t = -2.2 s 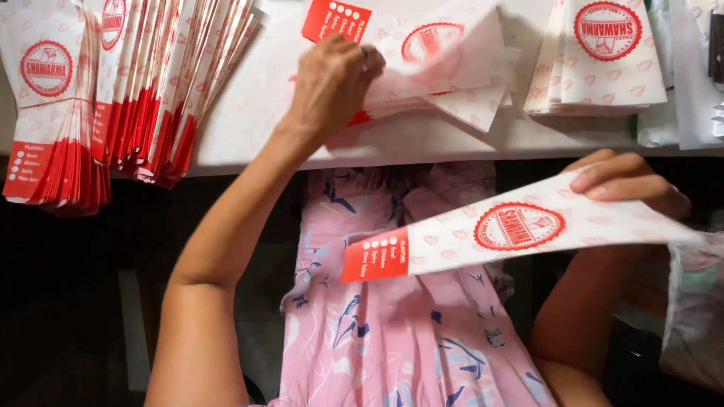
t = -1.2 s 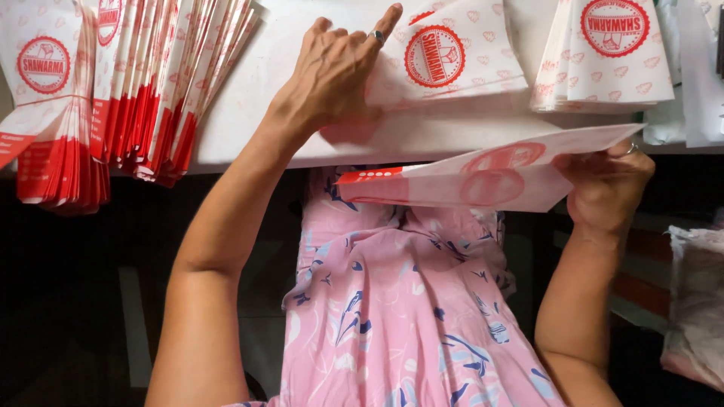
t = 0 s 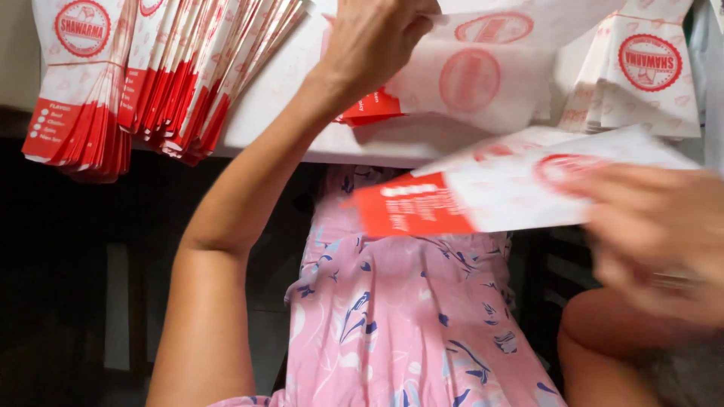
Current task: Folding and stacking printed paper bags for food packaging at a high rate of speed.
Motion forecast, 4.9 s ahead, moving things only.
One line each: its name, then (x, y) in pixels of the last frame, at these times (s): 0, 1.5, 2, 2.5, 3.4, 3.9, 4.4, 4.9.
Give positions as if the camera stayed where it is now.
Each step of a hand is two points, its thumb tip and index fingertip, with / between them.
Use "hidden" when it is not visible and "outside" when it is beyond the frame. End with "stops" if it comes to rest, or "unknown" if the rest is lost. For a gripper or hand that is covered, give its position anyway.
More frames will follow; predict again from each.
bunch of nested shawarma paper bags: hidden (161, 81) (442, 125) (474, 180) (431, 213) (460, 202) (473, 210) (480, 166)
stack of folded shawarma paper bags: (390, 104) (436, 81) (459, 72) stops
red and white shawarma paper bag: (469, 62) (440, 73) (424, 61) hidden hidden hidden hidden hidden
red and white shawarma paper bag: hidden hidden hidden (475, 102) (465, 52) (450, 58) (458, 60) (458, 60)
left hand: (430, 24)/(431, 16) (115, 19)/(100, 13) (368, 110)/(358, 97) (409, 81)/(403, 80) (418, 18)/(414, 7) (387, 50)/(404, 1) (435, 116)/(435, 80) (426, 156)/(430, 149)
right hand: (595, 219)/(590, 205) (470, 105)/(475, 79) (519, 113)/(615, 24) (538, 190)/(576, 190) (469, 148)/(466, 96) (528, 153)/(534, 119) (543, 173)/(576, 175) (539, 162)/(574, 127)

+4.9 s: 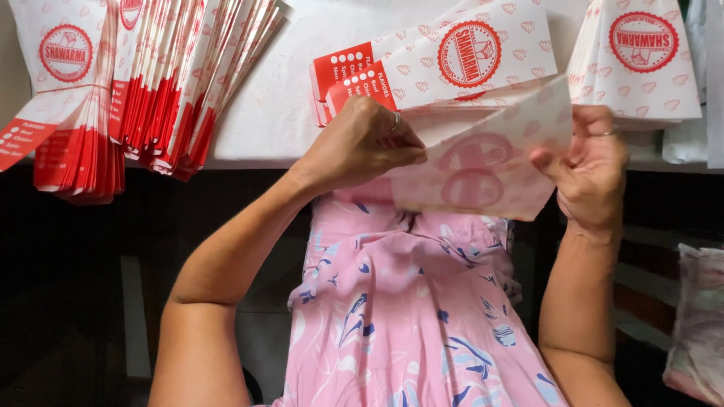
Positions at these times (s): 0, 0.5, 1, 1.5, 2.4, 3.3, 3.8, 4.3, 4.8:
bunch of nested shawarma paper bags: (475, 164) (475, 170) (513, 262) (478, 178) (509, 241) (494, 159) (499, 245) (482, 178) (495, 160)
red and white shawarma paper bag: hidden hidden hidden hidden hidden hidden (445, 65) (430, 57) (430, 57)
right hand: (537, 157)/(572, 119) (530, 178)/(563, 146) (602, 256)/(575, 232) (545, 159)/(566, 142) (577, 214)/(574, 218) (541, 179)/(610, 144) (579, 227)/(569, 222) (547, 167)/(564, 162) (544, 174)/(609, 150)

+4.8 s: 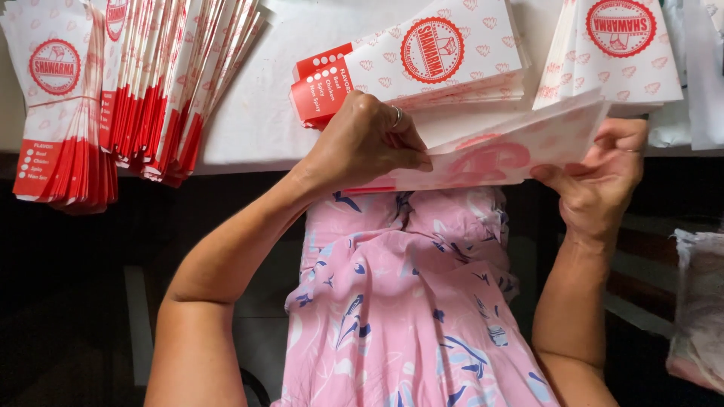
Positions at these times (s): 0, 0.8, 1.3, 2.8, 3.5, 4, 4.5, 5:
bunch of nested shawarma paper bags: (486, 156) (507, 218) (480, 171) (516, 237) (485, 145) (551, 152) (543, 12) hidden
stack of folded shawarma paper bags: (413, 70) (413, 70) (413, 70) (413, 70) (413, 70) (413, 70) (421, 87) (433, 78)
red and white shawarma paper bag: hidden hidden hidden hidden hidden (433, 56) (434, 86) (438, 71)
left hand: (423, 163)/(424, 153) (386, 25)/(381, 21) (425, 168)/(428, 156) (382, 32)/(368, 18) (412, 153)/(416, 145) (377, 33)/(378, 25) (417, 119)/(407, 101) (405, 132)/(386, 46)
right hand: (537, 168)/(601, 142) (604, 212)/(590, 193) (546, 157)/(569, 156) (624, 230)/(621, 224) (559, 144)/(628, 112) outside/(702, 155) (661, 44)/(652, 26) (585, 110)/(533, 85)

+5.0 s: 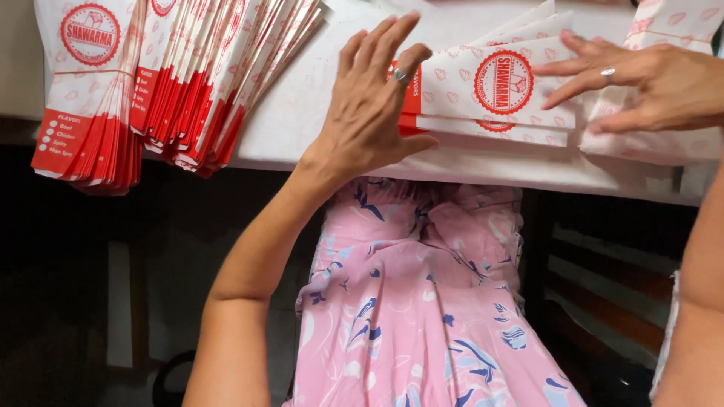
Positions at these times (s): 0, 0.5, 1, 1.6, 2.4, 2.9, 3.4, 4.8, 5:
bunch of nested shawarma paper bags: hidden hidden hidden hidden (144, 66) (469, 106) (488, 145) (507, 172) (505, 174)
stack of folded shawarma paper bags: (469, 90) (468, 93) (465, 89) (453, 94) (450, 89) (486, 73) stops
left hand: (431, 140)/(429, 53) (402, 107)/(434, 44) (444, 154)/(440, 36) (450, 119)/(439, 65) (135, 23)/(138, 29) (375, 114)/(363, 96) (428, 128)/(419, 124) (456, 169)/(456, 155) (459, 168)/(456, 153)
right hand: (606, 139)/(560, 109) (509, 143)/(459, 41) (493, 150)/(465, 35) (462, 124)/(469, 60) (487, 125)/(493, 45) (560, 119)/outside (553, 145)/(609, 128) (556, 181)/(626, 160) (549, 191)/(587, 162)

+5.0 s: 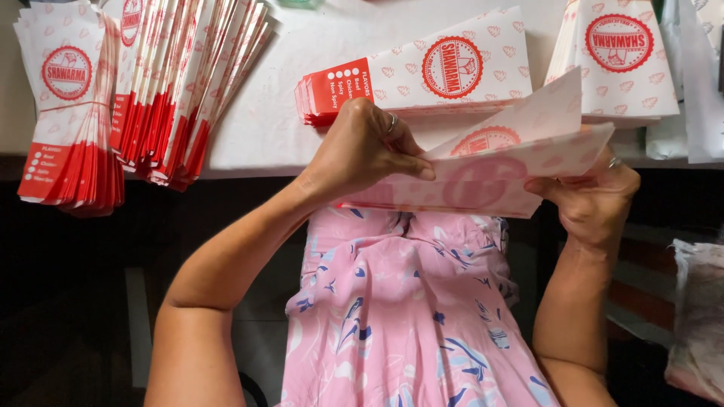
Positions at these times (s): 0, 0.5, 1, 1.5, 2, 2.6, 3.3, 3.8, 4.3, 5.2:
bunch of nested shawarma paper bags: (481, 172) (498, 226) (494, 178) (487, 176) (515, 241) (483, 193) (494, 209) (485, 197) (489, 161) (491, 174)
red and white shawarma paper bag: hidden (441, 51) (421, 69) (421, 69) hidden hidden hidden hidden hidden hidden
red and white shawarma paper bag: hidden hidden hidden hidden (438, 55) (418, 61) hidden hidden hidden hidden
red and white shawarma paper bag: hidden hidden hidden hidden hidden hidden (481, 87) (428, 55) (423, 56) hidden
left hand: (429, 171)/(425, 157) (403, 66)/(402, 68) (437, 173)/(438, 167) (429, 173)/(430, 161) (402, 23)/(395, 15) (436, 173)/(431, 166) (405, 72)/(404, 65) (414, 106)/(405, 97) (430, 170)/(431, 159) (428, 178)/(420, 162)
right hand: (531, 184)/(566, 152) (584, 210)/(573, 202) (548, 163)/(569, 160) (538, 177)/(598, 140) (607, 231)/(593, 217) (541, 172)/(559, 166) (550, 201)/(593, 197) (546, 180)/(573, 179) (546, 177)/(611, 153) (539, 190)/(591, 159)

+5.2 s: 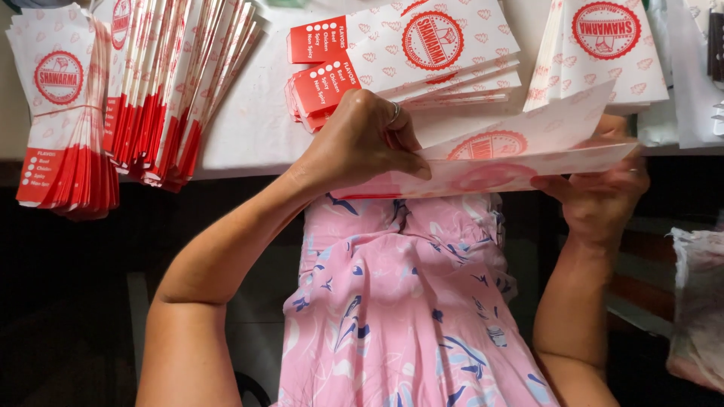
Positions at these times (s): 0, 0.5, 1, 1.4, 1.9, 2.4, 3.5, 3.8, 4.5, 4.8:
bunch of nested shawarma paper bags: (486, 167) (510, 246) (481, 176) (484, 163) (499, 194) (469, 175) (534, 52) (547, 26) hidden hidden
stack of folded shawarma paper bags: (409, 66) (409, 66) (409, 66) (409, 66) (409, 66) (409, 66) (409, 66) (398, 74) (448, 66) (448, 66)
red and white shawarma paper bag: hidden (423, 48) (413, 61) (413, 61) hidden hidden hidden hidden hidden hidden
red and white shawarma paper bag: hidden hidden hidden hidden (427, 38) (415, 53) hidden hidden hidden hidden
red and white shawarma paper bag: hidden hidden hidden hidden hidden hidden (436, 45) (424, 63) (452, 74) (452, 74)
left hand: (423, 174)/(414, 158) (384, 28)/(376, 19) (429, 167)/(426, 159) (422, 169)/(412, 153) (383, 55)/(385, 57) (419, 166)/(424, 160) (376, 56)/(378, 59) (394, 115)/(386, 98) (165, 57)/(169, 61) (124, 41)/(120, 43)
right hand: (536, 182)/(588, 150) (624, 237)/(582, 216) (539, 159)/(560, 153) (531, 173)/(560, 152) (577, 179)/(577, 175) (520, 157)/(542, 146) unknown

